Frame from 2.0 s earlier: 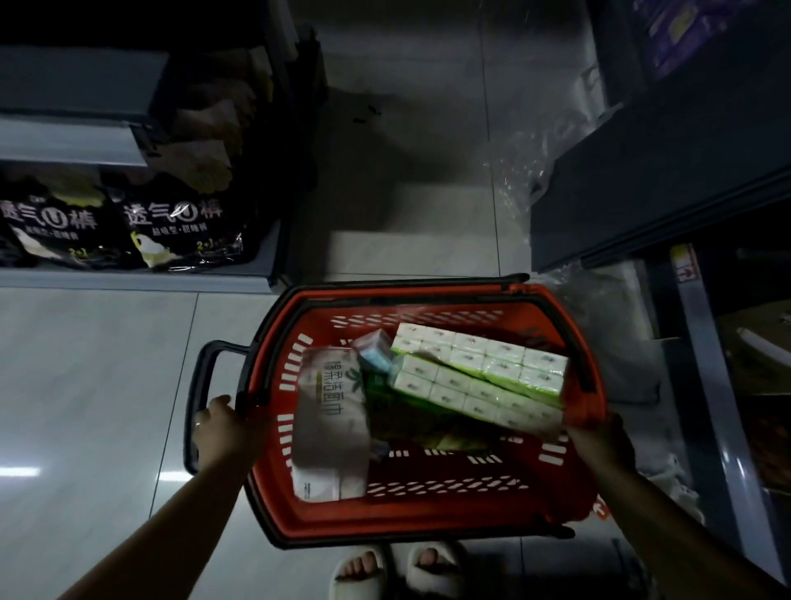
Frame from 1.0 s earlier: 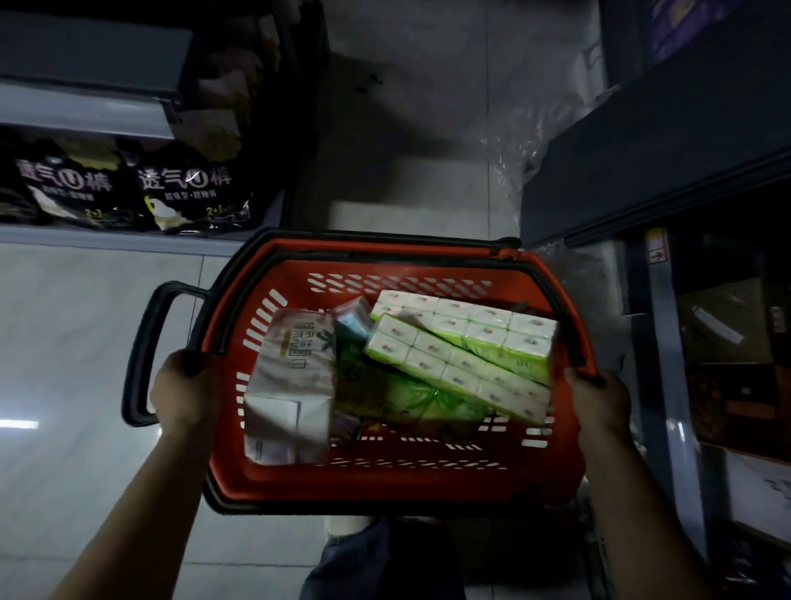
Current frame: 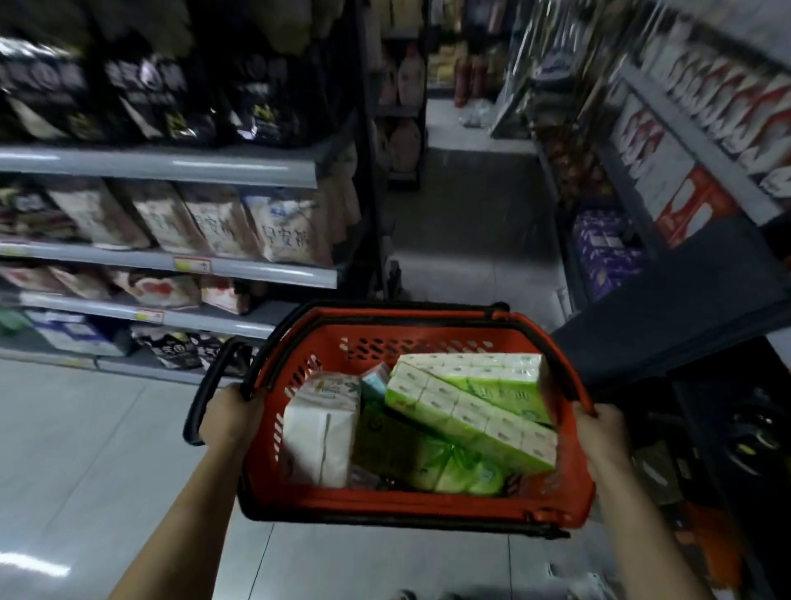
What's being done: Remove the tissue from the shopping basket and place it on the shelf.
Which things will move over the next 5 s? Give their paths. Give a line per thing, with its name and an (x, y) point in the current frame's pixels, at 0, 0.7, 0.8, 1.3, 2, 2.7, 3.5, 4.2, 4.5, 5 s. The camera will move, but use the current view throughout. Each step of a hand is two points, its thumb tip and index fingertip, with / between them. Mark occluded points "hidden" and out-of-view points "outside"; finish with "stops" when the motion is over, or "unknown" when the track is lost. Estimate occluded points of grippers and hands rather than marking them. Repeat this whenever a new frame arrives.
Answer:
red shopping basket: (414, 418) (246, 367) (204, 364) (20, 357) outside outside outside outside outside outside
left hand: (260, 389)/(255, 399) (90, 360)/(80, 383) (48, 355)/(31, 378) outside outside outside outside outside outside outside
right hand: (572, 407)/(564, 414) (403, 337)/(398, 344) (360, 333)/(355, 338) (187, 298)/(184, 304) (26, 261)/(26, 267) outside outside outside outside outside

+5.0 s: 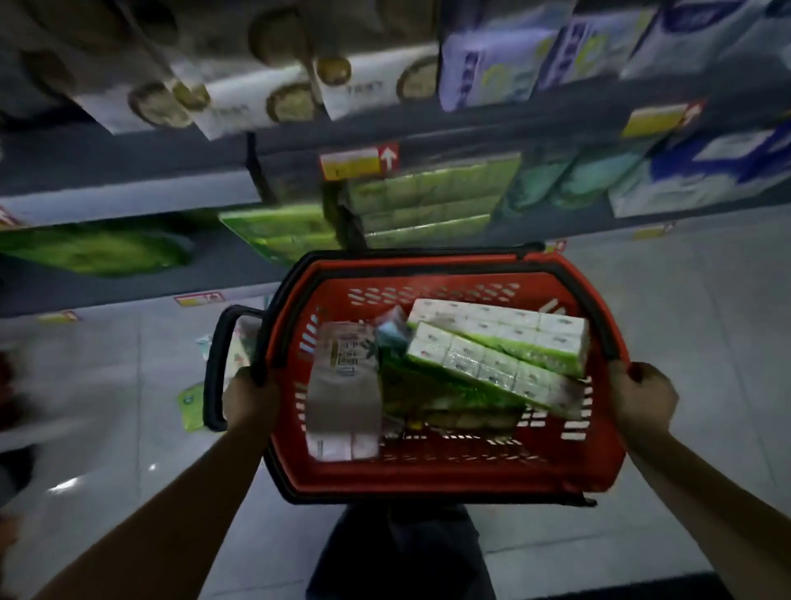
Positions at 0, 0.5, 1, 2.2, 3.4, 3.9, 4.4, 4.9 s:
red shopping basket: (442, 376) (421, 346) (367, 320) (367, 321) outside stops
long green tissue pack: (501, 333) (501, 333) (501, 333) (404, 278) hidden hidden hidden hidden
left hand: (271, 372)/(265, 381) (280, 355)/(270, 360) (232, 340)/(226, 349) (245, 347)/(230, 335) (32, 109)/outside unknown
right hand: (619, 360)/(614, 386) (563, 324)/(559, 340) (501, 300)/(498, 307) (445, 303)/(466, 255) unknown

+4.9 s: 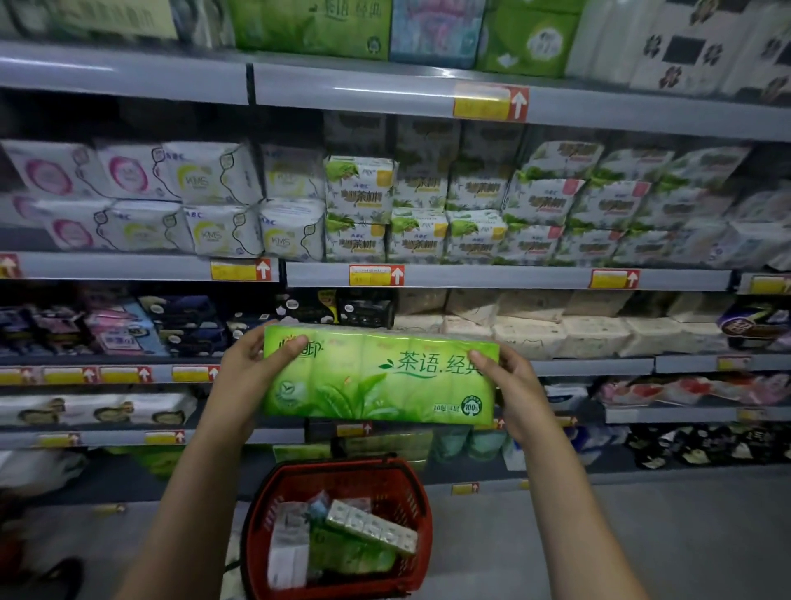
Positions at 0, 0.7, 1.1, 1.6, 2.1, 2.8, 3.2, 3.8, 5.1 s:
long green tissue pack: (379, 375) (386, 327) (384, 281) (375, 219) (360, 184) (377, 180) (386, 176) (380, 168) outside
left hand: (303, 338)/(300, 326) (289, 293)/(301, 281) (275, 237)/(279, 233) (258, 171)/(268, 166) (216, 120)/(235, 112) (223, 105)/(243, 112) (239, 99)/(263, 109) (239, 99)/(263, 108) outside
right hand: (466, 351)/(468, 340) (496, 301)/(492, 305) (501, 255)/(504, 257) (509, 182)/(511, 182) (496, 162)/(505, 156) (516, 157)/(524, 154) (539, 148)/(547, 142) (526, 139)/(532, 136) outside

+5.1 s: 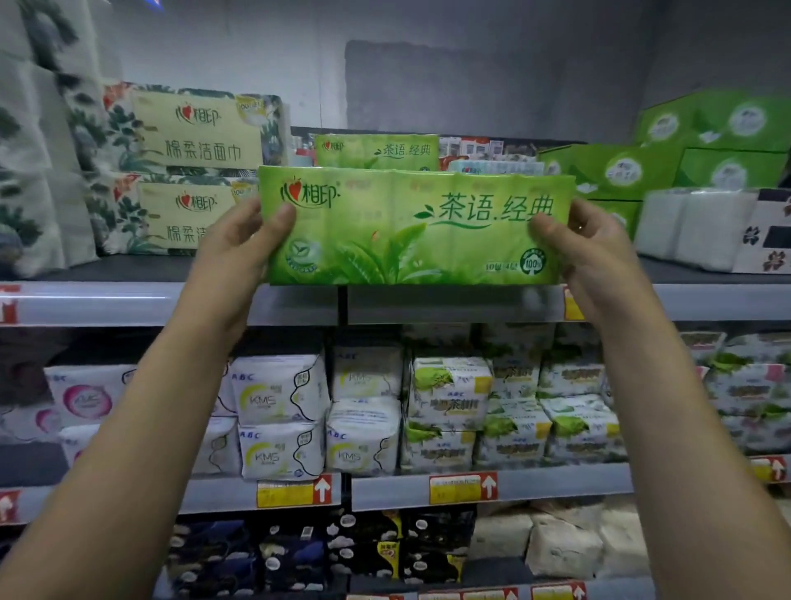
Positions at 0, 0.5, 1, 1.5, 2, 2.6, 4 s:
long green tissue pack: (414, 226) (407, 179) (386, 176) (383, 197) (378, 211) (379, 210) (391, 244)
left hand: (290, 206)/(301, 194) (313, 153)/(307, 151) (311, 168)/(298, 155) (315, 186)/(299, 186) (303, 210)/(299, 172) (314, 190)/(314, 180) (160, 308)/(197, 295)
right hand: (532, 212)/(539, 191) (485, 173)/(490, 164) (448, 175)/(456, 172) (436, 196)/(450, 191) (431, 207)/(441, 203) (457, 163)/(470, 163) (582, 295)/(557, 283)

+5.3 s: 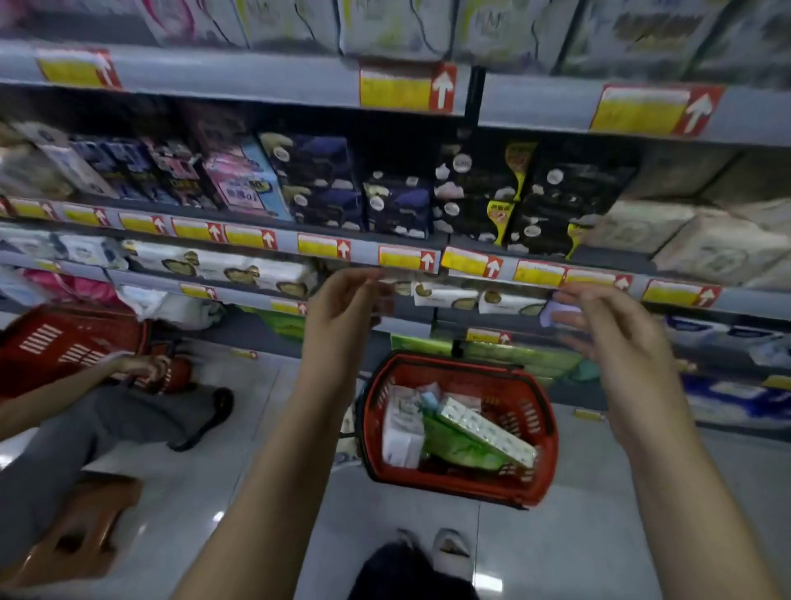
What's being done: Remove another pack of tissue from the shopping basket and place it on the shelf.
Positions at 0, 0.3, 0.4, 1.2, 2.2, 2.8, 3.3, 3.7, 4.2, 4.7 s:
long green tissue pack: (487, 433) (487, 433) (487, 433) (482, 430) (480, 426) (501, 399) (496, 405) (483, 412) (519, 410) (642, 402)
left hand: (368, 278)/(385, 277) (383, 335)/(395, 332) (390, 353)/(403, 352) (402, 419)/(407, 416) (394, 426)/(399, 419) (434, 413)/(418, 409) (438, 414)/(427, 403) (447, 407)/(429, 381) (482, 384)/(466, 344) (558, 366)/(514, 311)
right hand: (586, 288)/(563, 285) (541, 360)/(528, 356) (533, 382)/(523, 375) (475, 442)/(489, 422) (485, 436)/(487, 423) (504, 418)/(500, 404) (499, 420)/(490, 415) (501, 422)/(498, 404) (518, 397)/(510, 371) (666, 367)/(600, 282)

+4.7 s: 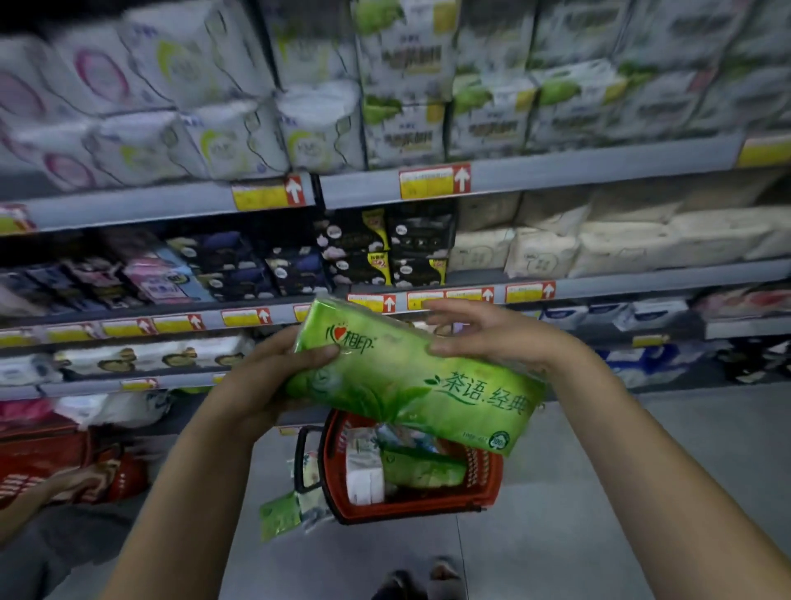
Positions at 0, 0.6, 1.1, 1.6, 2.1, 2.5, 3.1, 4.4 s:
long green tissue pack: (418, 375) (410, 290) (441, 236) (351, 128) (259, 54) outside outside outside
left hand: (342, 365)/(349, 337) (283, 295)/(295, 285) (295, 266)/(303, 240) (208, 148)/(236, 152) (78, 68)/(149, 76) outside outside outside
right hand: (430, 350)/(414, 303) (596, 317)/(550, 278) (623, 263)/(577, 224) (513, 133)/(502, 119) (404, 71)/(433, 62) outside outside outside

